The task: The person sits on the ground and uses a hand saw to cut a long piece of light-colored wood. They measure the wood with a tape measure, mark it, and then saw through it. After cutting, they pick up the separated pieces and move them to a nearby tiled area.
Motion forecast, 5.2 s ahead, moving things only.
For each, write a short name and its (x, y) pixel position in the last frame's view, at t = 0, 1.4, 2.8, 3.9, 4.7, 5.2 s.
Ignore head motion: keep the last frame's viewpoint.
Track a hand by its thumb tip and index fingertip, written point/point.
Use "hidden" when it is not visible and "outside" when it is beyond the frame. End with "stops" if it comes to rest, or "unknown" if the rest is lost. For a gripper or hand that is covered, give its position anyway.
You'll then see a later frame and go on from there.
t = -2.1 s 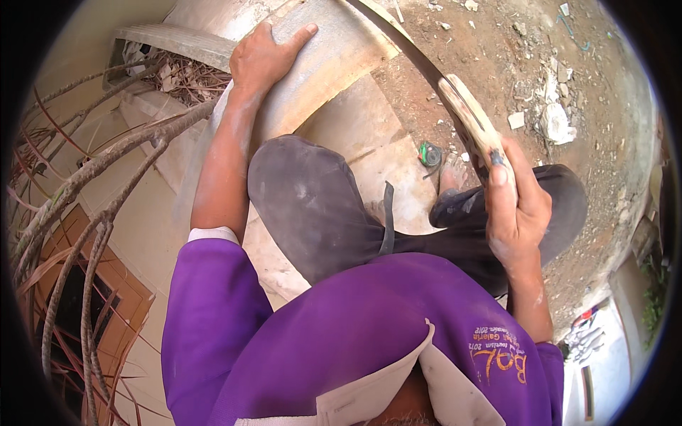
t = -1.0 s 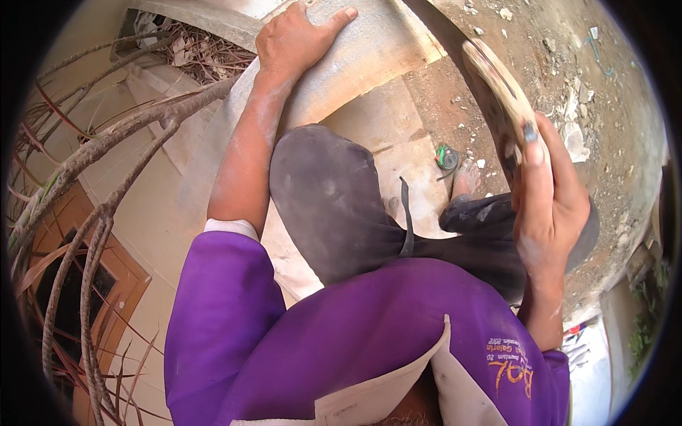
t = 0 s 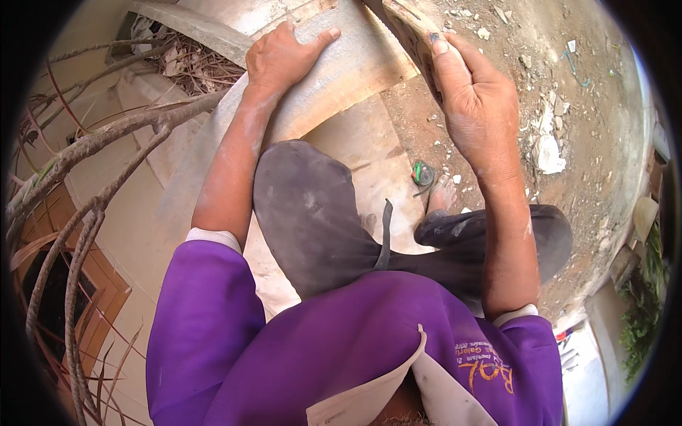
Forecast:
hand saw with wooden handle: (405, 26) (440, 84) (449, 96) (459, 89) (469, 123) (480, 153)
left hand: (338, 37)/(291, 41) (342, 22)/(306, 23) (335, 16)/(301, 18) stops
right hand: (449, 82)/(449, 63) (479, 159)/(481, 130) (492, 155)/(490, 129) (505, 144)/(500, 124) (497, 187)/(497, 160) (509, 210)/(507, 182)

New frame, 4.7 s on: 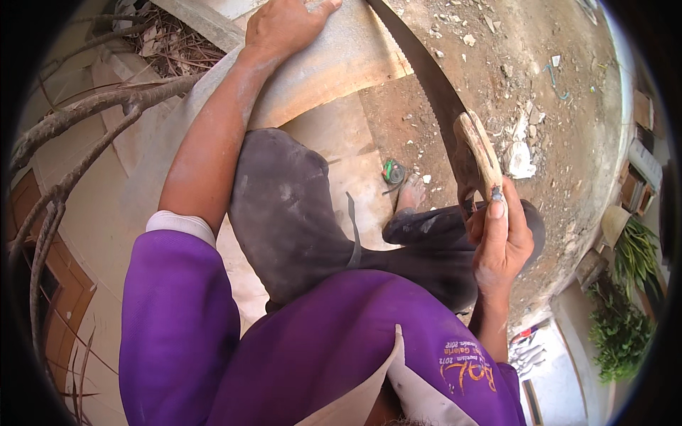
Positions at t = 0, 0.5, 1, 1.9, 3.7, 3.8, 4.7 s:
hand saw with wooden handle: (456, 122) (464, 154) (442, 113) (452, 120) (423, 54) (419, 48) (418, 63)
left hand: (332, 4)/(297, 9) (330, 3)/(294, 5) (335, 6)/(296, 4) (329, 4)/(290, 2) (323, 0)/(285, 0) outside outside/(292, 3)
right hand: (481, 188)/(481, 161) (492, 211)/(489, 184) (462, 172)/(468, 145) (481, 191)/(482, 160) (457, 117)/(459, 95) (457, 126)/(459, 102) (469, 140)/(467, 115)

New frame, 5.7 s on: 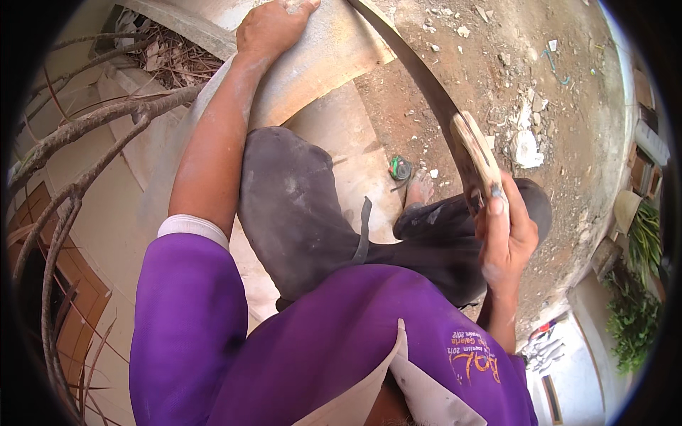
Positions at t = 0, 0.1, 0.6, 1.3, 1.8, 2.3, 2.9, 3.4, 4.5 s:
hand saw with wooden handle: (456, 122) (473, 157) (465, 130) (425, 76) (449, 113) (483, 157) (428, 63) (410, 38) (478, 129)
right hand: (487, 188)/(486, 163) (503, 224)/(499, 198) (497, 194)/(495, 169) (470, 157)/(473, 130) (480, 178)/(484, 150) (507, 207)/(503, 183) (482, 137)/(478, 114) (451, 101)/(453, 79) (508, 193)/(508, 163)

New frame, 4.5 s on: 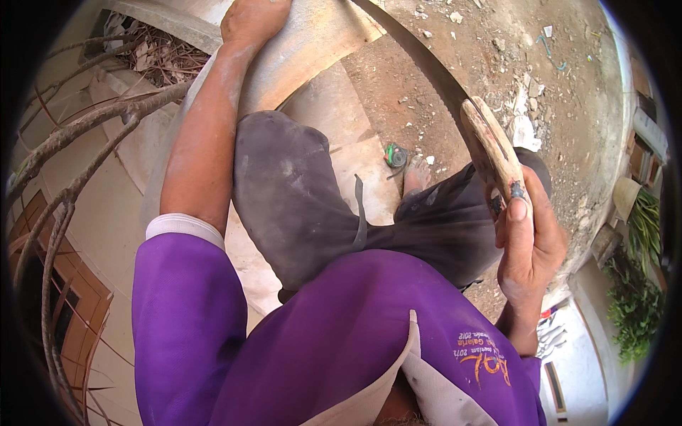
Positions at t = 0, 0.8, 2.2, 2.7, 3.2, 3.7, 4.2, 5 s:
hand saw with wooden handle: (469, 112) (445, 83) (373, 12) (387, 16) (397, 39) (399, 22) (426, 68) (393, 27)
long light-colored wooden plank: (273, 64) (272, 60) (250, 78) (252, 82) (254, 97) (245, 93) stops
left hand: outside outside (271, 47)/(237, 16) (270, 52)/(235, 28) (281, 34)/(250, 24) outside outside outside
right hand: (503, 176)/(501, 146) (484, 147)/(482, 118) (429, 53)/(426, 40) (429, 62)/(423, 48) (433, 96)/(432, 78) (445, 66)/(438, 53) (476, 141)/(471, 116) (432, 74)/(427, 64)

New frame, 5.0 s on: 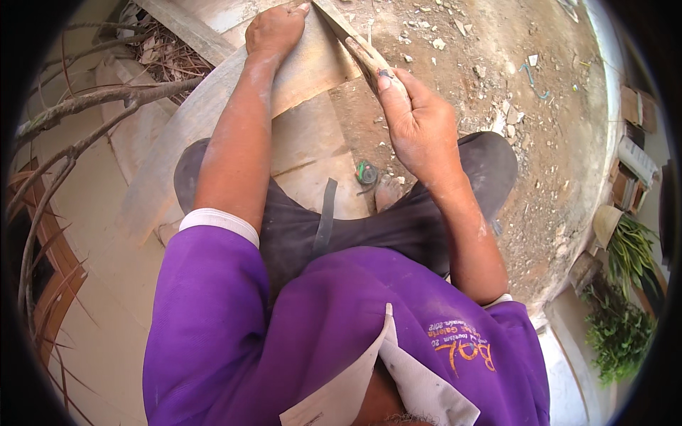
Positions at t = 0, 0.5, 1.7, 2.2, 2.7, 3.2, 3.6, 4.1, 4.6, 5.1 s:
hand saw with wooden handle: (356, 47) (384, 87) (427, 147) (424, 151) (401, 122) (379, 80) (390, 101) (372, 61) (386, 75) (431, 102)
long light-colored wooden plank: (232, 104) (235, 103) (225, 95) (219, 102) (220, 104) (225, 98) (221, 103) (229, 96) (232, 95) (238, 89)
left hand: (307, 7)/(292, 16) (308, 7)/(291, 14) (295, 5)/(285, 12) (293, 5)/(279, 12) (295, 4)/(283, 13) (296, 6)/(282, 11) (294, 7)/(283, 14) (298, 6)/(287, 11) (312, 4)/(297, 9) (297, 3)/(276, 10)
right hand: (384, 88)/(386, 81) (422, 159)/(426, 136) (458, 199)/(451, 179) (452, 197)/(450, 172) (439, 166)/(436, 148) (425, 139)/(422, 122) (432, 158)/(432, 137) (411, 122)/(413, 100) (445, 120)/(447, 118) (471, 161)/(468, 143)

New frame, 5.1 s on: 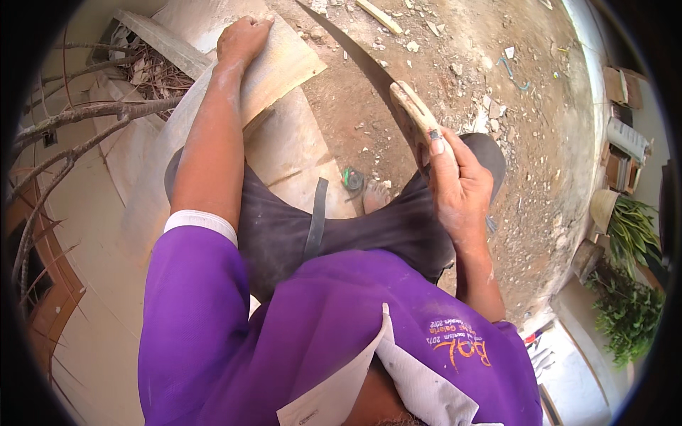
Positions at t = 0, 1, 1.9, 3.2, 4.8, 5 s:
hand saw with wooden handle: (394, 92) (362, 77) (355, 71) (348, 76) (397, 81) (400, 76)
long light-colored wooden plank: (222, 104) (225, 103) (222, 105) (220, 109) (196, 61) (191, 50)
left hand: (270, 18)/(253, 27) (264, 22)/(238, 35) (260, 23)/(235, 36) (259, 26)/(234, 39) (225, 17)/(217, 10) (217, 11)/(207, 2)
right hand: (440, 143)/(437, 128) (418, 114)/(410, 111) (408, 118)/(401, 112) (386, 108)/(384, 103) (432, 117)/(417, 114) (433, 116)/(420, 112)

